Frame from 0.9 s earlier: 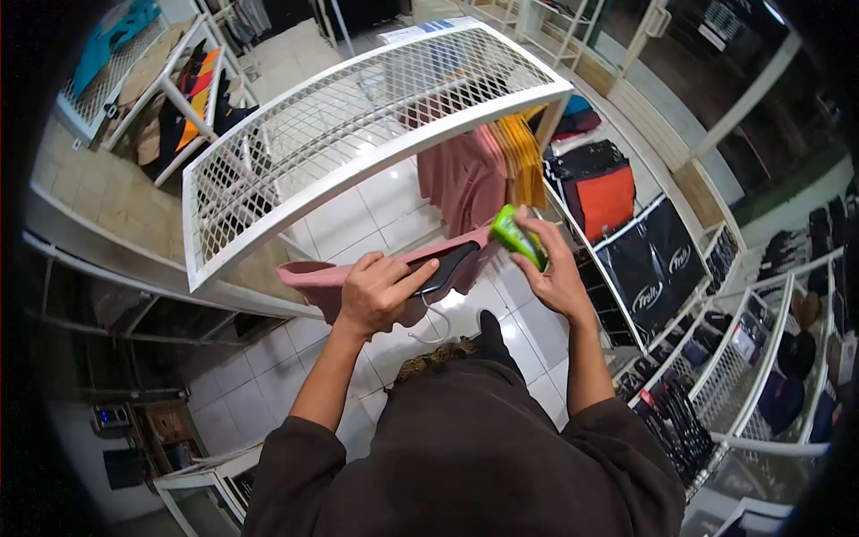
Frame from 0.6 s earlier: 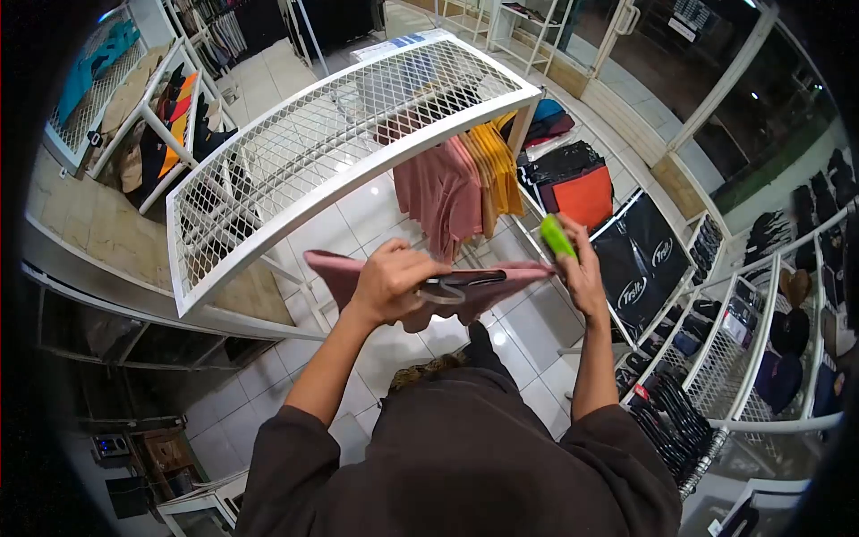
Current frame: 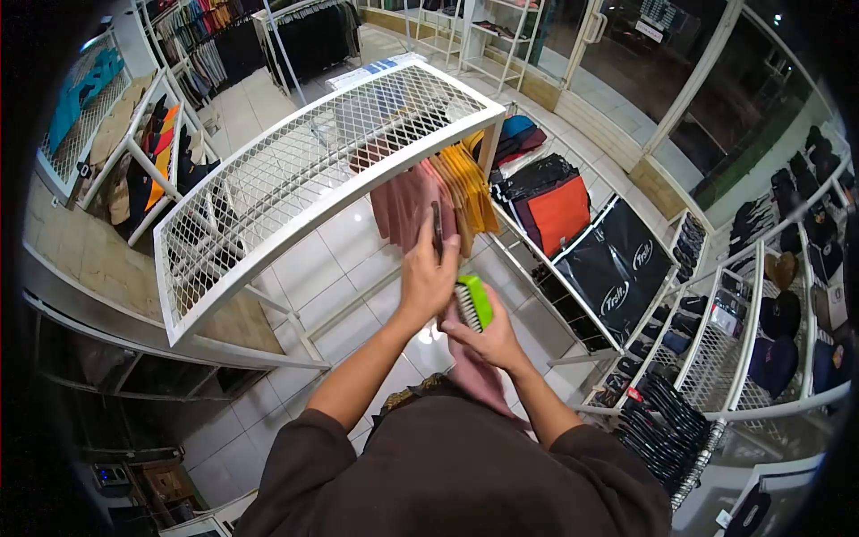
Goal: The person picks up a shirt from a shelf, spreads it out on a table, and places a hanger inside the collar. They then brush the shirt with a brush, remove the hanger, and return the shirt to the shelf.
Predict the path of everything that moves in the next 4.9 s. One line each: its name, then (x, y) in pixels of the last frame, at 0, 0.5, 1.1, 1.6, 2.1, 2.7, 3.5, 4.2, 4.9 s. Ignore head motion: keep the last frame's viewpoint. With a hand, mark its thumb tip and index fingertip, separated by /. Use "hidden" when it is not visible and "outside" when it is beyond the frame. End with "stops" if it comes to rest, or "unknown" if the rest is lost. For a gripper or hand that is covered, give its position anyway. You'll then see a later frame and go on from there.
pink shirt: (466, 356) (413, 267) (339, 297) (286, 373) (272, 412) (265, 384) (303, 351) (358, 299) (407, 259)
black clothes hanger: (438, 228) (360, 236) (284, 286) (251, 347) (256, 376) (271, 385) (296, 358) (335, 300) (394, 228)
green brush: (472, 302) (536, 196) (441, 198) (317, 244) (249, 304) (316, 222) (377, 214) (452, 119) (452, 96)
left hand: (455, 238)/(428, 208) (348, 236)/(360, 253) (267, 296)/(287, 307) (249, 355)/(246, 352) (253, 394)/(233, 365) (260, 413)/(250, 383) (280, 379)/(278, 350) (345, 318)/(339, 300) (416, 241)/(401, 237)
right hand: (454, 321)/(465, 281) (520, 197)/(556, 180) (420, 206)/(454, 176) (311, 257)/(317, 210) (270, 317)/(234, 286) (319, 236)/(309, 205) (377, 228)/(373, 200) (449, 129)/(458, 107) (449, 224)/(448, 211)

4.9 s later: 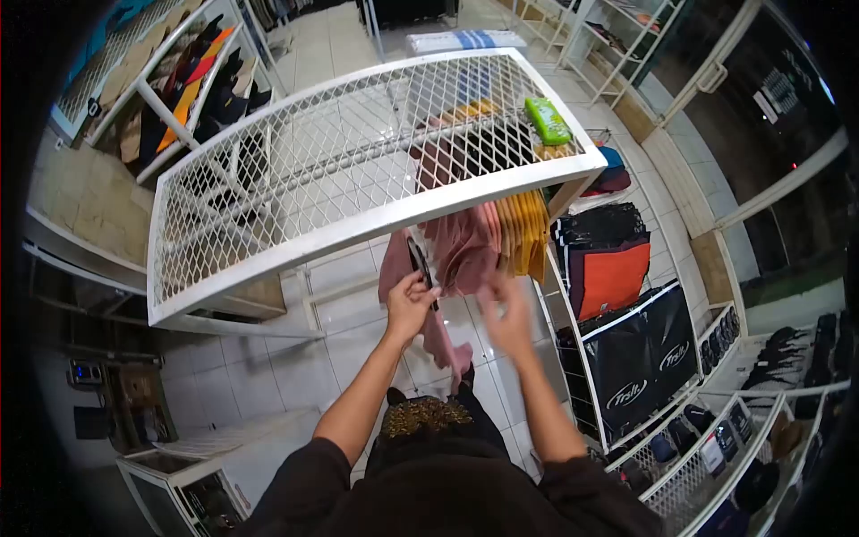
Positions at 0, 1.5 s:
pink shirt: (423, 306) (378, 257)
black clothes hanger: (420, 263) (373, 187)
left hand: (439, 292)/(426, 275) (402, 260)/(394, 242)
right hand: (483, 294)/(489, 275) (403, 272)/(400, 261)

